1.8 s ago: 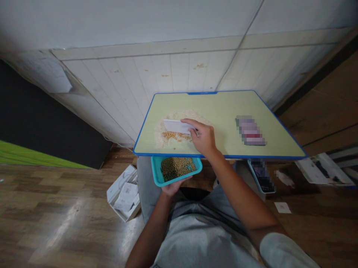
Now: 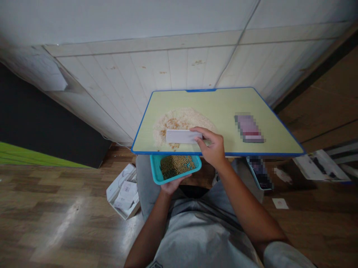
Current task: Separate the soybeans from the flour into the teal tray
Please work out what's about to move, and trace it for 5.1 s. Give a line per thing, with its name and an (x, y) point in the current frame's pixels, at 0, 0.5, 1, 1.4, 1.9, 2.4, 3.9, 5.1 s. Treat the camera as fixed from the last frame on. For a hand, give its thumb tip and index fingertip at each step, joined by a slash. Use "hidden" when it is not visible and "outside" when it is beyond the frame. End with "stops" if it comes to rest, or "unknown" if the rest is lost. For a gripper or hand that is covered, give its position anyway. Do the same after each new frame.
white rectangular scraper: (183, 136) (181, 140) (180, 142) (178, 143) (149, 144) (175, 136) (192, 128) (188, 130)
teal plastic tray: (176, 166) (176, 166) (175, 166) (174, 165) (160, 166) (164, 165) (181, 165) (180, 165)
left hand: (163, 163)/(174, 155) (163, 164)/(174, 156) (163, 164)/(174, 155) (162, 164)/(173, 156) (150, 165)/(160, 154) (151, 164)/(163, 155) (166, 162)/(178, 154) (165, 162)/(177, 154)
right hand: (196, 138)/(188, 131) (194, 141)/(186, 134) (192, 143)/(184, 137) (190, 145)/(184, 138) (163, 145)/(148, 140) (188, 141)/(181, 132) (204, 133)/(198, 123) (200, 135)/(192, 125)

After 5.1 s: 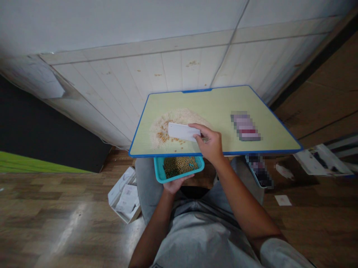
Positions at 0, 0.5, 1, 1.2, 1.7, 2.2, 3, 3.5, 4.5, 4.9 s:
white rectangular scraper: (184, 132) (183, 138) (181, 142) (181, 143) (180, 146) (159, 147) (189, 134) (185, 132) (196, 121) (195, 123)
teal plastic tray: (179, 167) (179, 167) (178, 167) (178, 167) (178, 167) (165, 167) (166, 167) (178, 169) (183, 169) (183, 169)
right hand: (196, 136)/(187, 126) (194, 140)/(187, 132) (193, 144)/(186, 137) (193, 145)/(186, 137) (192, 146)/(185, 139) (173, 147)/(161, 141) (201, 140)/(196, 130) (195, 138)/(188, 127) (207, 128)/(201, 116) (205, 129)/(199, 118)

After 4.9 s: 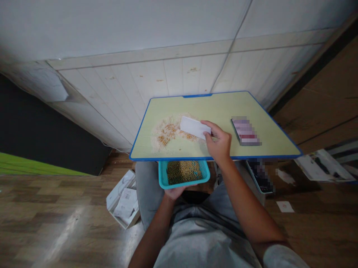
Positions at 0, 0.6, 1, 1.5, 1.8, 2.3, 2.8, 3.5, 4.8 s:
white rectangular scraper: (195, 127) (190, 133) (187, 134) (186, 137) (186, 141) (187, 147) (185, 149) (176, 150) (188, 133)
right hand: (206, 134)/(199, 123) (201, 137)/(194, 128) (199, 138)/(191, 129) (195, 140)/(190, 131) (196, 143)/(191, 135) (197, 148)/(192, 140) (196, 150)/(190, 143) (189, 150)/(179, 144) (199, 139)/(192, 128)

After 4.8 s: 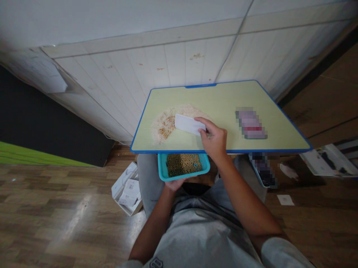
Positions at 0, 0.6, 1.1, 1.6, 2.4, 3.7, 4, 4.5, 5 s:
white rectangular scraper: (190, 125) (193, 120) (190, 125) (192, 128) (189, 141) (190, 125) (192, 123) (198, 118) (193, 123)
right hand: (201, 131)/(193, 119) (205, 127)/(197, 115) (202, 129)/(195, 118) (203, 132)/(197, 121) (201, 142)/(194, 135) (201, 130)/(194, 119) (203, 129)/(196, 117) (209, 125)/(203, 112) (204, 128)/(198, 117)

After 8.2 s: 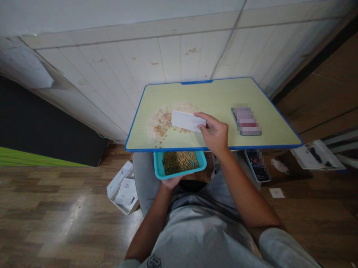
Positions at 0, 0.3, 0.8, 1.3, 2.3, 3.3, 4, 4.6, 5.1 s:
white rectangular scraper: (189, 121) (187, 123) (187, 123) (188, 124) (186, 126) (183, 137) (173, 137) stops
right hand: (201, 126)/(193, 115) (200, 127)/(192, 116) (199, 127)/(192, 116) (199, 129)/(192, 118) (198, 130)/(191, 119) (196, 138)/(189, 129) (185, 138)/(177, 130) stops

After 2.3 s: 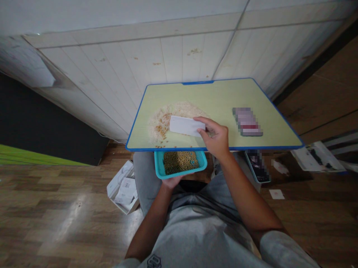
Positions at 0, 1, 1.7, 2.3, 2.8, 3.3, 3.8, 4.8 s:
white rectangular scraper: (187, 126) (184, 137) (174, 136) (174, 135) (172, 136) (178, 124) stops
right hand: (199, 130)/(192, 120) (197, 138)/(190, 129) (186, 138)/(179, 130) (186, 137)/(179, 129) (185, 139)/(176, 129) (190, 129)/(183, 117) (189, 131)/(183, 118) (191, 127)/(184, 116)

